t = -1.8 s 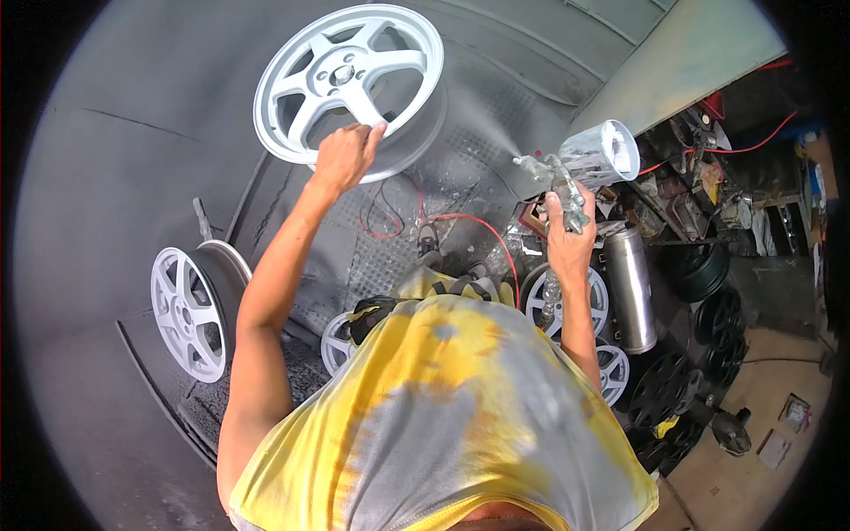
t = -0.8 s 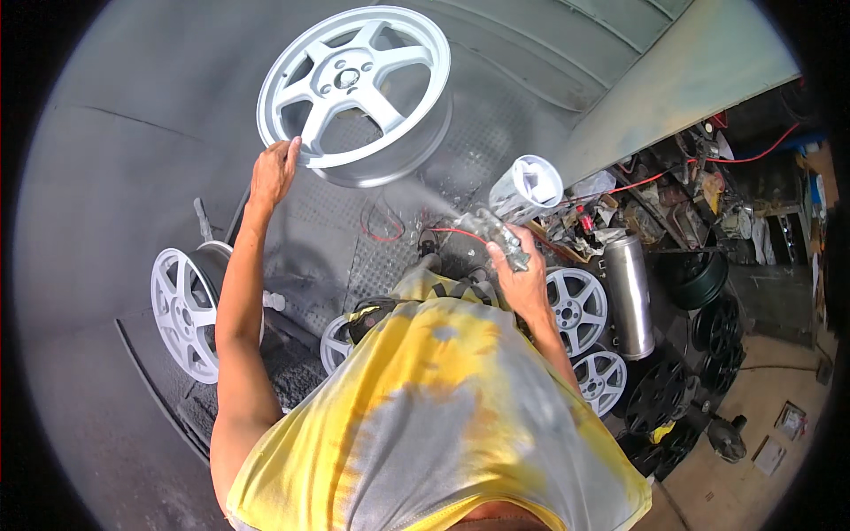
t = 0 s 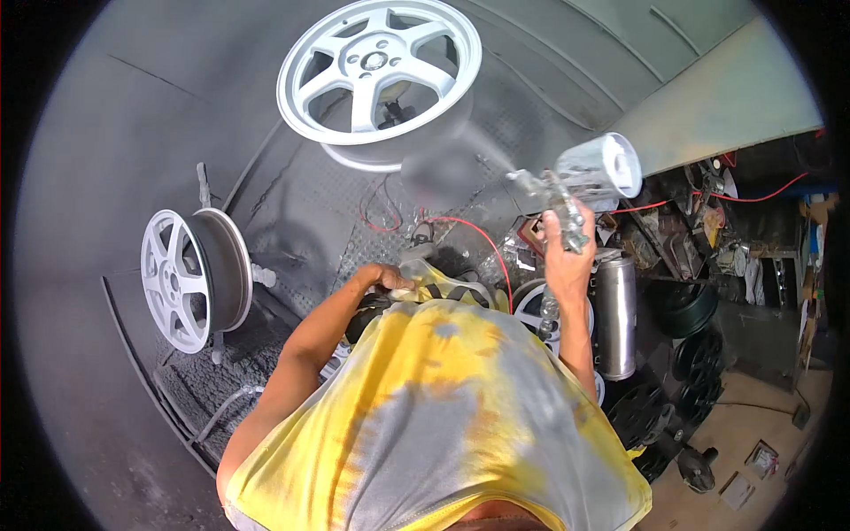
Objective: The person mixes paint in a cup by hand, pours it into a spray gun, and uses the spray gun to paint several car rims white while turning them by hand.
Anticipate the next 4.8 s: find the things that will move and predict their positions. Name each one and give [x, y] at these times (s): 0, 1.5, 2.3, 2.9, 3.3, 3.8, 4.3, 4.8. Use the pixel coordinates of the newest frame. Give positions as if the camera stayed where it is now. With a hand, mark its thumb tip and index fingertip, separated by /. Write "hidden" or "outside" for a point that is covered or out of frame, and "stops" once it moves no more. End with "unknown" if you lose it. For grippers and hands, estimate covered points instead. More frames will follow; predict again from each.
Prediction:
white six-spoke car rim: [379, 77] [349, 56] [347, 58] [340, 61] [339, 68] [349, 71] [369, 77] [357, 73]
paint spray gun with cup: [563, 196] [422, 41] outside outside [322, 34] [333, 59] [375, 61] [406, 73]
left hand: [417, 287]/[395, 294] [313, 95]/[325, 96] [324, 156]/[335, 159] [329, 162]/[343, 166] [328, 165]/[340, 164] [355, 181]/[366, 180] [387, 190]/[397, 191] [365, 186]/[371, 182]
right hand: [548, 214]/[562, 199] [407, 58]/[423, 50] outside outside [319, 51]/[324, 43] [329, 78]/[339, 62] [370, 82]/[380, 67] [404, 93]/[409, 82]

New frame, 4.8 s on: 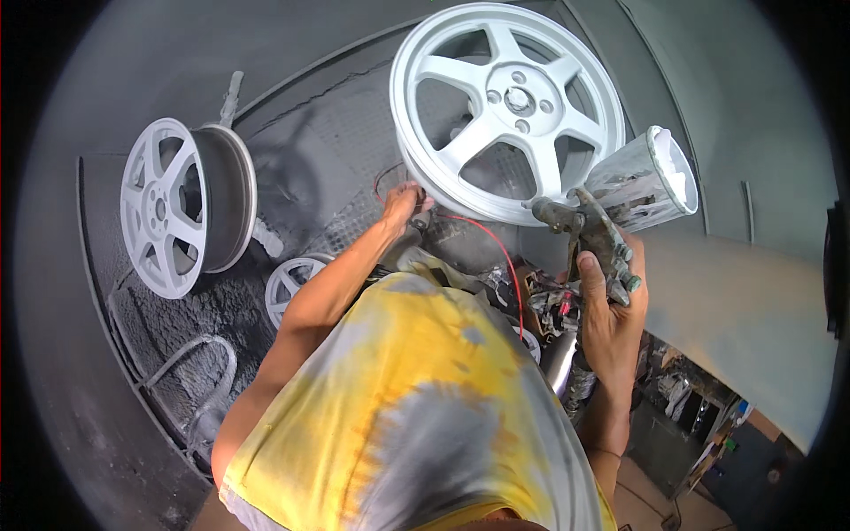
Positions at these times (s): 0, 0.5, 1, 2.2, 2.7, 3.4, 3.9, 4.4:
paint spray gun with cup: [598, 226] [640, 276] [678, 265] [677, 283] [694, 269] [630, 49] [733, 129] [689, 209]
left hand: [419, 192]/[425, 189] [458, 222]/[464, 224] [470, 230]/[480, 223] [474, 228]/[482, 224] [442, 216]/[450, 212] [410, 182]/[417, 182] [393, 112]/[403, 118] [392, 131]/[397, 132]
right hand: [587, 254]/[589, 228] [621, 296]/[630, 274] [661, 278]/[668, 262] [663, 297]/[666, 282] [683, 286]/[684, 272] [617, 70]/[618, 74] [722, 137]/[721, 140] [689, 228]/[687, 216]

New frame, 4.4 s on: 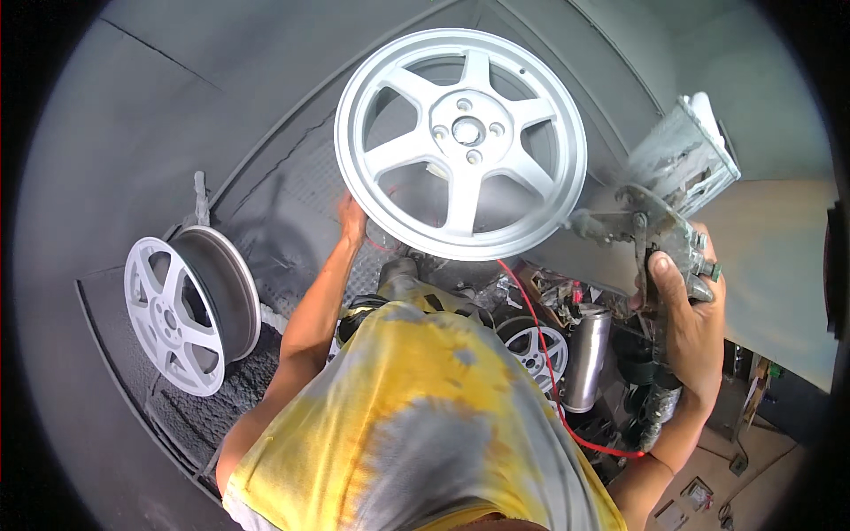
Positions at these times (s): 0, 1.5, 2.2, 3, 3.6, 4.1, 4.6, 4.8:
paint spray gun with cup: [657, 223] [573, 252] [537, 27] [684, 281] [677, 289] [681, 288] [704, 263] [710, 256]
left hand: [360, 187]/[365, 185] [425, 248]/[428, 242] [379, 219]/[384, 213] [485, 261]/[489, 249] [443, 240]/[447, 239] [477, 237]/[478, 239] [431, 241]/[433, 247] [383, 215]/[387, 227]
right hand: [659, 248]/[658, 228] [568, 284]/[567, 255] [513, 37]/[520, 35] [672, 303]/[674, 285] [662, 315]/[668, 285] [664, 314]/[671, 288] [692, 285]/[694, 267] [702, 274]/[701, 257]

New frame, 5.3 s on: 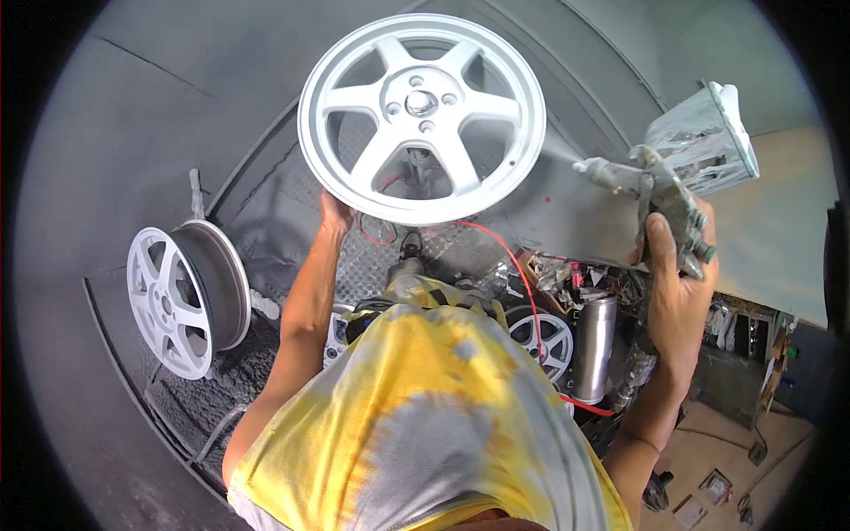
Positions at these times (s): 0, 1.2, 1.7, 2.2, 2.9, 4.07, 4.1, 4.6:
white six-spoke car rim: [421, 115] [422, 117] [422, 128] [430, 130] [435, 128] [437, 110] [437, 111] [430, 115]
paint spray gun with cup: [665, 190] [691, 177] [669, 151] [553, 9] outside [543, 213] [548, 219] [653, 111]
left hand: [329, 180]/[349, 175] [319, 158]/[346, 153] [316, 121]/[342, 122] [317, 108]/[344, 110] [334, 182]/[365, 181] [428, 214]/[430, 211] [425, 215]/[428, 210] [318, 139]/[337, 138]
right hand: [659, 212]/[660, 190] [685, 195]/[680, 184] [664, 165]/[662, 160] [541, 17]/[547, 26] [422, 14]/[438, 16] [531, 271]/[545, 220] [534, 270]/[548, 220] [637, 129]/[639, 121]

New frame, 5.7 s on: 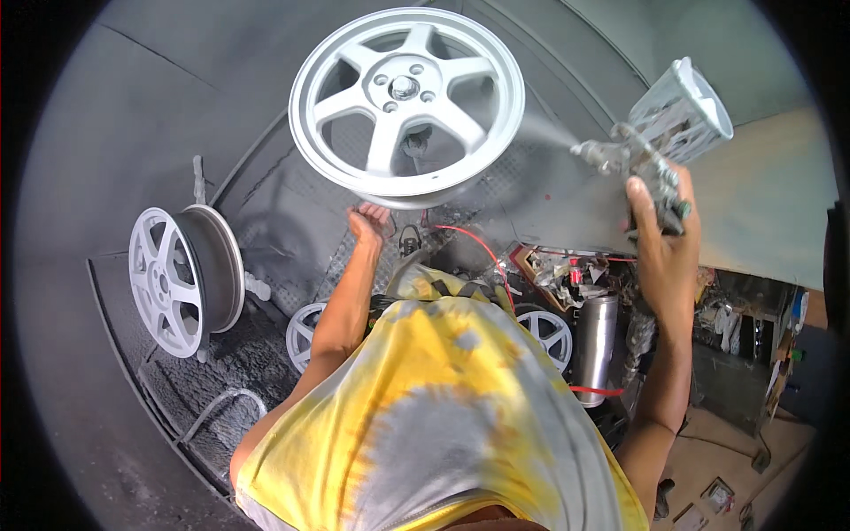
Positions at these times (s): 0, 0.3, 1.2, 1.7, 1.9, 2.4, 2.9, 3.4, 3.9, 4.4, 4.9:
white six-spoke car rim: [406, 105] [390, 90] [341, 49] [303, 42] [299, 44] [247, 59] [307, 96] [378, 116] [406, 150] [338, 155] [365, 108]
paint spray gun with cup: [645, 159] [636, 57] [516, 22] outside outside [346, 8] [338, 23] outside [634, 134] [476, 142] [533, 14]
left hand: [348, 205]/[368, 201] [345, 199]/[362, 201] [327, 123]/[356, 122] [324, 120]/[354, 119] [322, 117]/[353, 116] [315, 150]/[347, 139] [341, 199]/[379, 195] [361, 195]/[378, 192] [386, 203]/[404, 200] [433, 278]/[429, 276] [380, 202]/[389, 193]
right hand: [634, 182]/[639, 166] [627, 80]/[627, 70] [506, 43]/[517, 32] [465, 6]/[481, 11] outside [339, 29]/[351, 24] [327, 45]/[348, 29] [515, 0]/outside [628, 153]/[625, 141] [475, 187]/[476, 155] [527, 37]/[533, 28]

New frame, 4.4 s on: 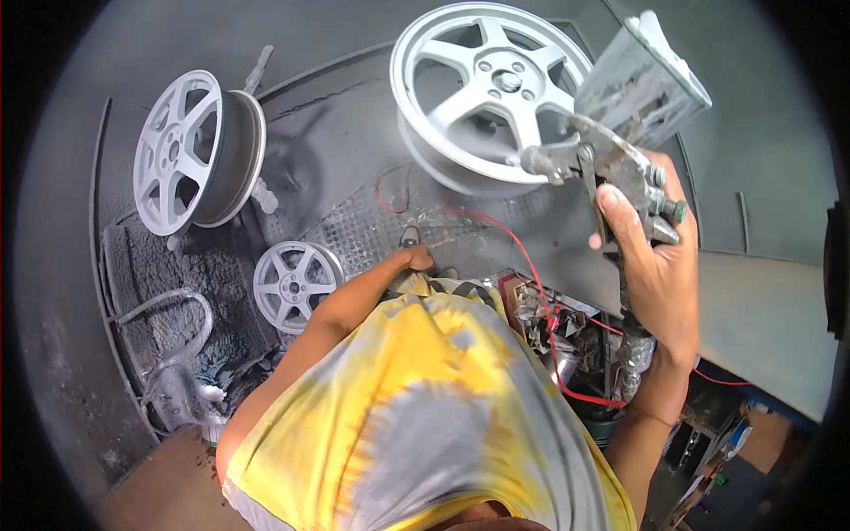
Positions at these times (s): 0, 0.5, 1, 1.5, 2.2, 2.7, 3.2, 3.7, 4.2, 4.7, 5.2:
white six-spoke car rim: [497, 98] [496, 79] [507, 94] [505, 99] [500, 108] [500, 108] [500, 108] [500, 108] [500, 108] [500, 108] [503, 97]
paint spray gun with cup: [616, 157] [682, 104] [682, 191] [666, 162] [588, 80] [260, 197] [119, 367] [152, 402] [156, 397] [165, 397] [165, 397]
left hand: [431, 265]/[427, 263] [423, 172]/[434, 168] [452, 196]/[457, 193] [463, 213]/[470, 207] [550, 287]/[555, 268] [375, 317]/[367, 304] [203, 392]/[204, 398] [205, 413]/[209, 419] [201, 418]/[207, 417] [191, 437]/[191, 440] [351, 168]/[362, 168]
right hand: [602, 188]/[606, 165] [668, 107]/[670, 103] [681, 213]/[676, 202] [669, 186]/[666, 168] [592, 117]/[582, 104] [248, 250]/[250, 193] [253, 353]/[240, 327] [328, 339]/[323, 320] [350, 326]/[347, 310] [490, 279]/[490, 281] [622, 126]/[611, 131]

